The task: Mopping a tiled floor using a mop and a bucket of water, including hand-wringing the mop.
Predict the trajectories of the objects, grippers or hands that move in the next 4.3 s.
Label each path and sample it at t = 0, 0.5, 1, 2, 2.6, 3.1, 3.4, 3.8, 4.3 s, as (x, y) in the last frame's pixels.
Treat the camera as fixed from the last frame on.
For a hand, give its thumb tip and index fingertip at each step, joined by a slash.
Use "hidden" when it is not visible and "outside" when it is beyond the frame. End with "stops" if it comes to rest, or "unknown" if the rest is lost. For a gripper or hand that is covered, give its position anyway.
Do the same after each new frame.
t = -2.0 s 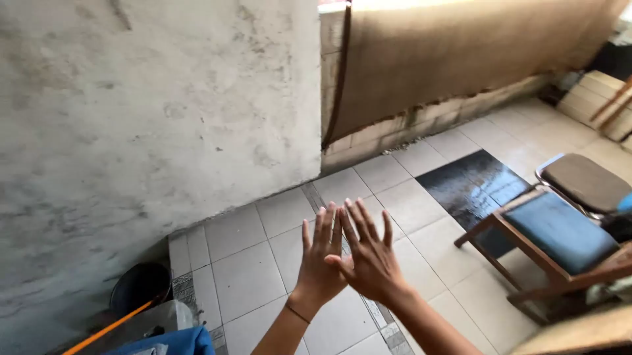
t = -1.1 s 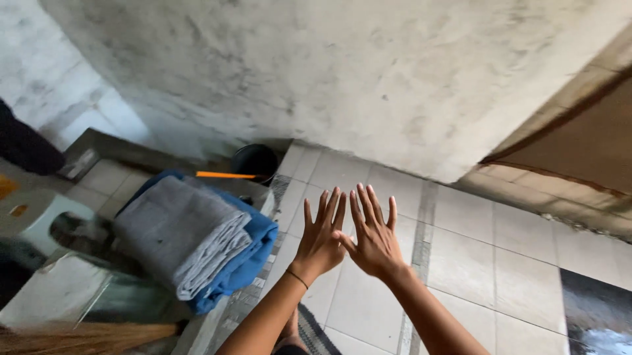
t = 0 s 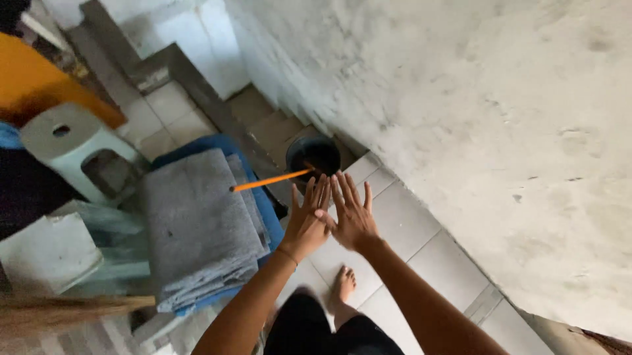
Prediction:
orange-handled string mop: (279, 178) (279, 178) (279, 178) (322, 169) (311, 185) (315, 171) (316, 172) (312, 166) (307, 165)
left hand: (330, 220)/(331, 183) (327, 170)/(322, 138) (311, 149)/(308, 135) (323, 173)/(317, 176) (315, 195)/(310, 203) (320, 179)/(319, 183) (312, 167)/(312, 178) (315, 156)/(307, 168) (312, 161)/(306, 167)
right hand: (313, 213)/(331, 178) (312, 152)/(322, 140) (307, 140)/(313, 134) (322, 165)/(329, 169) (329, 195)/(330, 195) (319, 174)/(329, 182) (322, 191)/(330, 183) (310, 191)/(307, 195) (330, 197)/(332, 196)

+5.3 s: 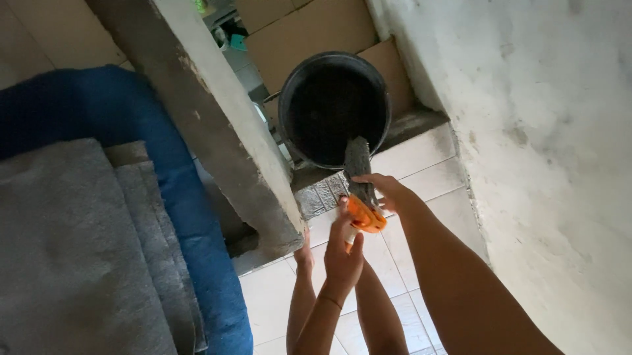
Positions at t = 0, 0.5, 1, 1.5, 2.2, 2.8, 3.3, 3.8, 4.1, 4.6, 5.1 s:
orange-handled string mop: (361, 209) (361, 211) (357, 231) (355, 236) (352, 216) (349, 223) (354, 212) (335, 214) (334, 213) (342, 189) (340, 204)
left hand: (362, 233)/(353, 216) (355, 240)/(343, 207) (345, 156)/(340, 174) (366, 173)/(358, 166) (354, 154)/(340, 162) (358, 169)/(354, 178) (364, 176)/(366, 186) (359, 179)/(363, 188) (359, 178)/(362, 187) (353, 162)/(334, 148) (351, 161)/(343, 161)
right hand: (351, 176)/(372, 180) (340, 173)/(355, 173) (334, 177)/(351, 179) (338, 177)/(340, 182) (359, 129)/(341, 151) (318, 125)/(325, 137) (333, 138)/(351, 141) (345, 147)/(348, 151) (345, 148)/(351, 151) (354, 126)/(361, 128) (346, 125)/(338, 107)

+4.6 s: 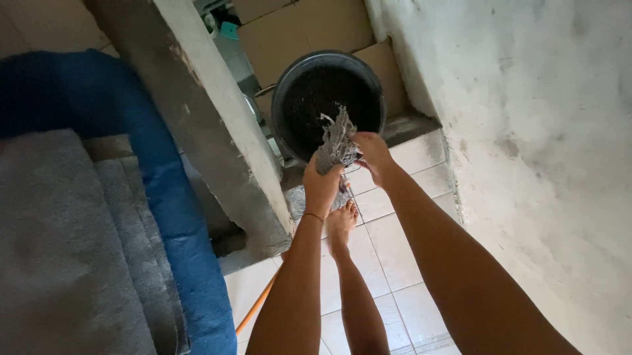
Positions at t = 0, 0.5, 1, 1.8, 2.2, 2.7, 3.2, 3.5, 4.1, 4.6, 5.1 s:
orange-handled string mop: (338, 192) (337, 209) (337, 206) (339, 192) (332, 221) (339, 221) (344, 222) (331, 221) (337, 227) (334, 217) (322, 209)
left hand: (352, 166)/(331, 150) (351, 167)/(341, 165) (344, 179)/(341, 181) (352, 164)/(337, 155) (342, 153)/(340, 161) (324, 159)/(345, 170) (364, 193)/(354, 196) (361, 183)/(358, 192) (361, 185)/(360, 193) (364, 209)/(347, 182) (340, 189)/(330, 176)
right hand: (354, 130)/(359, 131) (346, 129)/(339, 109) (348, 113)/(352, 124) (363, 131)/(357, 124) (339, 130)/(343, 136) (327, 134)/(340, 140) (340, 114)/(360, 124) (340, 122)/(345, 133) (351, 127)/(357, 137) (332, 98)/(337, 123) (341, 164)/(337, 139)

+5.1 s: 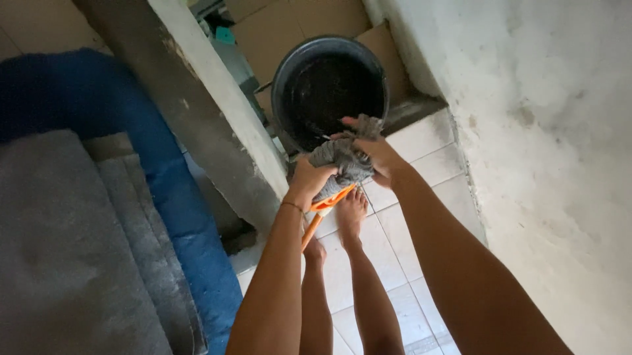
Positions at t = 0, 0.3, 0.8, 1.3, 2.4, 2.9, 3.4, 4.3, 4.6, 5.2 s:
orange-handled string mop: (330, 195) (340, 186) (341, 179) (344, 160) (353, 196) (333, 186) (334, 186) (348, 178) (351, 178) (359, 197)
left hand: (347, 174)/(335, 162) (324, 142)/(332, 141) (322, 129)/(332, 152) (320, 120)/(342, 148) (362, 174)/(358, 161) (354, 159)/(354, 163) (356, 155)/(360, 163) (370, 173)/(365, 175) (370, 168)/(370, 174) (374, 170)/(357, 171)
right hand: (346, 144)/(341, 120) (323, 105)/(357, 116) (352, 117)/(358, 125) (355, 106)/(361, 120) (329, 116)/(356, 106) (333, 119)/(340, 123) (338, 118)/(348, 128) (346, 97)/(348, 131) (352, 106)/(353, 128) (349, 92)/(360, 102)

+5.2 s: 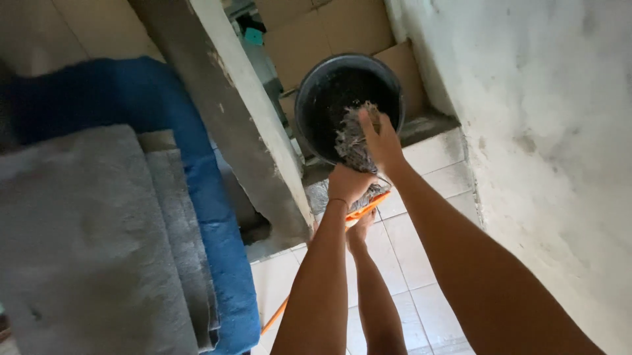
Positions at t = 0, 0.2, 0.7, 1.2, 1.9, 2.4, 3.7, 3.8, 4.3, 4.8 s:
orange-handled string mop: (363, 202) (353, 213) (365, 257) (432, 326) outside outside outside outside outside outside
left hand: (379, 179)/(364, 179) (378, 181)/(358, 176) (411, 196)/(337, 176) outside outside outside outside outside outside outside
right hand: (361, 109)/(371, 117) (370, 167)/(394, 170) (351, 257)/(342, 280) (411, 307)/(393, 310) outside outside outside outside outside outside

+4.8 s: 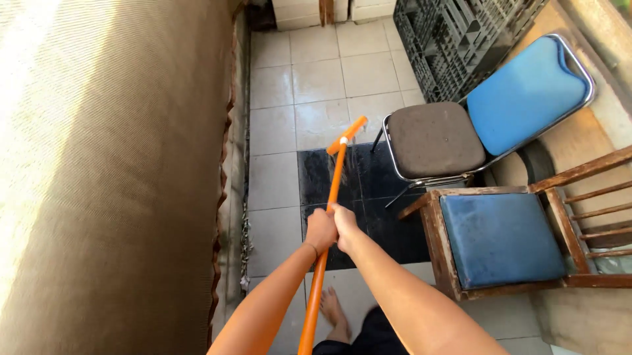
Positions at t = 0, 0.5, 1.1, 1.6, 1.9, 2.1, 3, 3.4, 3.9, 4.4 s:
orange-handled string mop: (336, 185) (321, 76) (333, 110) (307, 49) (300, 54) (299, 82) (295, 69) (291, 41) (288, 12) (292, 42)
left hand: (331, 213)/(333, 222) (325, 89)/(325, 102) (335, 117)/(334, 121) (307, 61)/(312, 62) (299, 79)/(304, 79) (300, 104)/(305, 106) (299, 109)/(306, 112) (293, 84)/(301, 79) (294, 54)/(299, 47) (302, 85)/(307, 84)
right hand: (326, 204)/(327, 210) (329, 111)/(318, 123) (332, 125)/(333, 130) (302, 66)/(301, 70) (294, 77)/(294, 83) (294, 99)/(292, 107) (294, 105)/(301, 106) (288, 65)/(295, 67) (289, 37)/(294, 36) (293, 67)/(298, 65)

